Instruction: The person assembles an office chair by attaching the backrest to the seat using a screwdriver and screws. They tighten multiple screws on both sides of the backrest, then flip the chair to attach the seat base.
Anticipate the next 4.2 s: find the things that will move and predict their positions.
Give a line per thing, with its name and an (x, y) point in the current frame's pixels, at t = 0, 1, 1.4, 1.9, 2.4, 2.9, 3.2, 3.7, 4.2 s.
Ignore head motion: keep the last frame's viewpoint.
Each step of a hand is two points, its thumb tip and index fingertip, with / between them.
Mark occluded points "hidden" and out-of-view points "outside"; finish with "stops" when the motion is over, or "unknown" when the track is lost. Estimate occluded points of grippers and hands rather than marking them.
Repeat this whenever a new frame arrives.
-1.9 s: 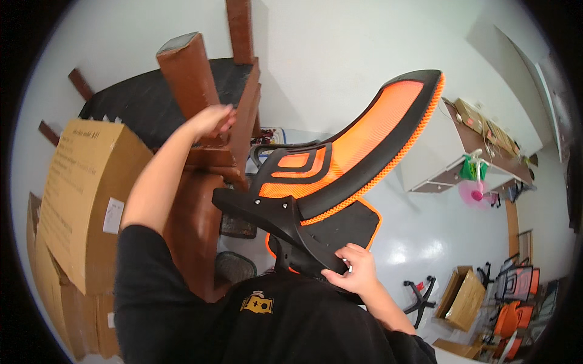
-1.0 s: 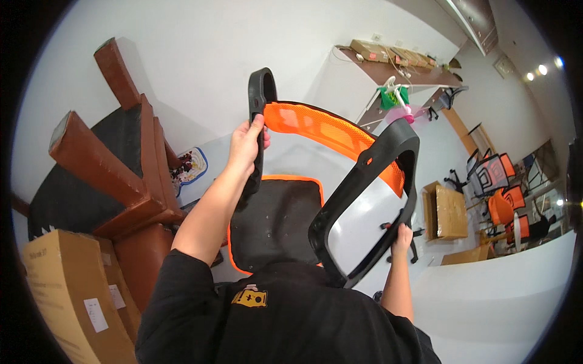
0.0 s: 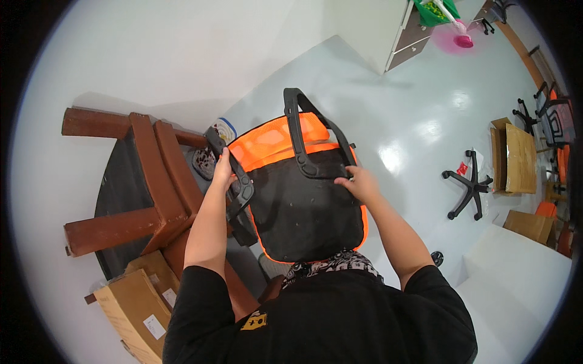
orange mesh backrest with black armrests: (276, 141) (277, 140) (277, 141) (253, 136) (243, 131) (283, 128) (244, 120) (225, 127) (218, 102)
left hand: (227, 150)/(238, 160) (243, 189)/(244, 191) (233, 201)/(245, 206) (206, 210)/(218, 208) (197, 248)/(211, 238) (211, 248)/(219, 222) (198, 263)/(212, 243) (215, 235)/(232, 226) (210, 220)/(225, 214)
right hand: (335, 181)/(347, 170) (329, 141)/(345, 139) (345, 167)/(358, 167) (336, 157)/(352, 157) (368, 207)/(380, 198) (409, 248)/(414, 229) (405, 223)/(413, 206) (368, 143)/(382, 132) (356, 133)/(370, 117)

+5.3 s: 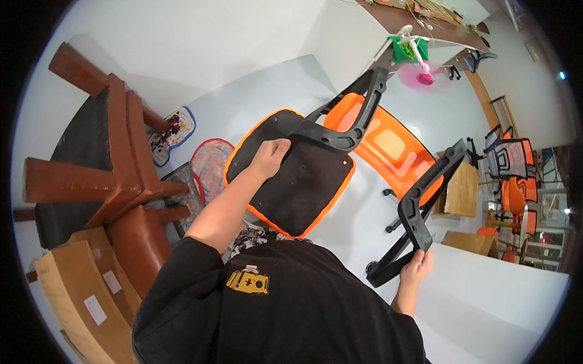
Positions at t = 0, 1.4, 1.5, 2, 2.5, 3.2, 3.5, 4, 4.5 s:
orange mesh backrest with black armrests: (387, 144) (354, 113) (325, 100) (286, 112) (282, 121) (258, 128) (245, 131) (291, 165) (278, 136)
handful of metal screws: hidden hidden hidden hidden hidden (296, 179) (196, 177) (145, 226) (140, 277)
left hand: (286, 140)/(282, 154) (246, 138)/(251, 142) (238, 129)/(239, 135) (228, 149)/(228, 158) (228, 157)/(229, 167) (250, 162)/(241, 160) (261, 164)/(256, 161) (248, 231)/(248, 229) (252, 230)/(250, 227)
right hand: (421, 250)/(419, 241) (402, 225)/(407, 223) (391, 176)/(393, 185) (345, 143)/(352, 150) (335, 144)/(342, 150) (304, 168)/(298, 168) (209, 154)/(204, 162) (143, 219)/(148, 222) (139, 275)/(134, 275)

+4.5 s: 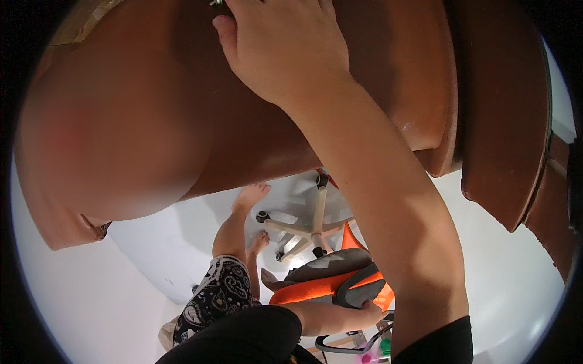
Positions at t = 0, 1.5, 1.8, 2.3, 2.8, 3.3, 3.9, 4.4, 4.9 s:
orange mesh backrest with black armrests: (378, 293) (389, 291) (387, 298) (379, 306) (391, 314) (380, 328) (376, 324) (368, 326) (374, 316)
black seat cushion with orange trim: (319, 289) (305, 257) (304, 262) (299, 264) (318, 283) (321, 277) (305, 278) (308, 276) (320, 294)
handful of metal screws: (217, 3) (403, 263) stops
left hand: (263, 192)/(267, 187) (375, 291)/(381, 286) (385, 296)/(393, 290) (385, 298)/(393, 288) (372, 313)/(389, 310) (377, 331)/(392, 323) (351, 342)/(369, 334) (343, 342)/(356, 340) (364, 304)/(376, 301)
right hand: (230, 7)/outside (314, 306)/(308, 298) (307, 312)/(305, 307) (302, 318)/(293, 312) (308, 329)/(304, 324) (305, 319)/(302, 313) (289, 326)/(283, 320) (299, 317)/(296, 306) (305, 337)/(302, 336)

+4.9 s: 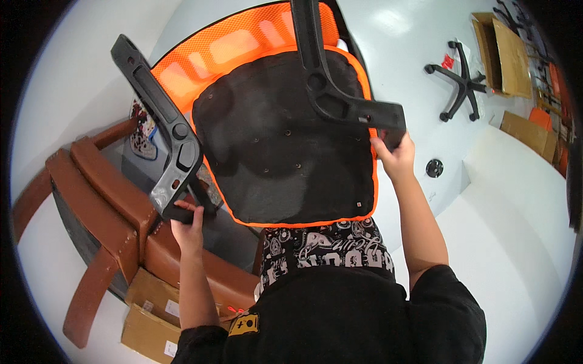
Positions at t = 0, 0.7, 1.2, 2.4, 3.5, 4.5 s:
orange mesh backrest with black armrests: (239, 45) (239, 46) (233, 44) (238, 49) (247, 35) (323, 59)
black seat cushion with orange trim: (284, 141) (274, 143) (270, 141) (270, 138) (280, 126) (278, 108)
left hand: (200, 208)/(187, 203) (187, 193)/(199, 186) (224, 198)/(219, 197) (187, 182)/(202, 176) (200, 189)/(209, 176) (201, 191)/(217, 185)
right hand: (370, 138)/(381, 129) (363, 122)/(372, 113) (357, 115)/(365, 106) (387, 128)/(374, 123) (395, 146)/(379, 139) (400, 139)/(379, 132)

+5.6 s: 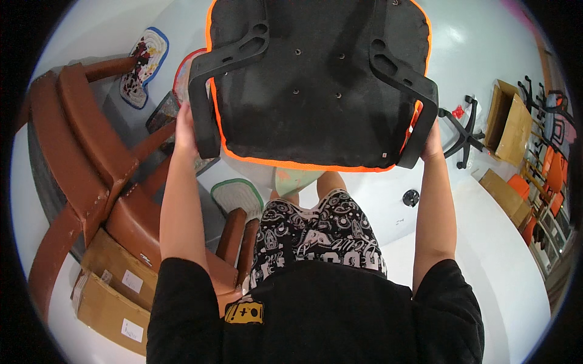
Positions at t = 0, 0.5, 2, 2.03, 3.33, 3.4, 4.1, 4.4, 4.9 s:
orange mesh backrest with black armrests: (383, 59) (384, 60) (376, 58) (377, 56) (334, 101) (331, 102) (339, 89) (344, 85) (347, 74)
black seat cushion with orange trim: (317, 73) (315, 74) (311, 78) (310, 77) (268, 108) (268, 108) (268, 108) (274, 101) (291, 100)
left hand: (189, 108)/(201, 104) (182, 84)/(208, 79) (175, 67)/(199, 67) (172, 68)/(195, 67) (174, 157)/(185, 155) (176, 159)/(183, 153) (187, 173)/(176, 156) (193, 160)/(180, 140) (199, 134)/(193, 118)
right hand: (439, 115)/(417, 106) (412, 140)/(412, 116) (438, 136)/(422, 111) (440, 137)/(423, 110) (410, 122)/(407, 97) (395, 117)/(388, 110) (398, 127)/(391, 111) (400, 108)/(398, 90) (397, 99)/(392, 85)

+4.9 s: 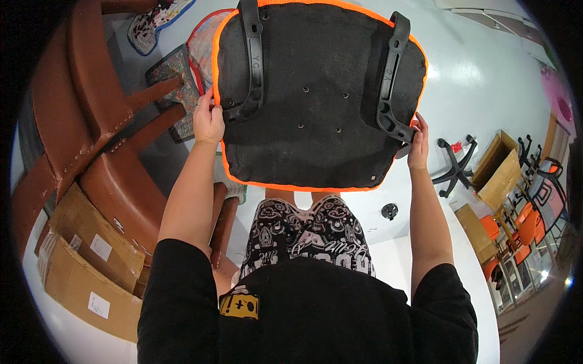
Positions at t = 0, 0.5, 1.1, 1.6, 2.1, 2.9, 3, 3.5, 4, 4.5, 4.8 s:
orange mesh backrest with black armrests: (386, 96) (383, 97) (378, 93) (336, 94) (351, 92) (348, 79) (348, 80) (352, 89) (350, 83) (349, 87) (348, 87)
black seat cushion with orange trim: (319, 98) (317, 102) (312, 97) (284, 110) (292, 115) (292, 115) (292, 115) (293, 114) (294, 114) (292, 114) (289, 116)
left hand: (215, 107)/(212, 87) (215, 99)/(208, 87) (216, 84)/(210, 88) (191, 130)/(195, 132) (209, 137)/(208, 145) (241, 138)/(196, 115) (240, 138)/(196, 115) (176, 57)/(184, 59) (184, 60)/(186, 57) (182, 61)/(185, 58) (177, 59)/(181, 57)
right hand: (420, 132)/(416, 115) (417, 117)/(415, 109) (407, 96)/(401, 101) (372, 90)/(379, 90) (385, 88)/(387, 92) (349, 111)/(374, 68) (348, 113)/(372, 69) (386, 36)/(386, 46) (383, 29)/(378, 35) (370, 22)/(372, 29) (381, 29)/(372, 34)

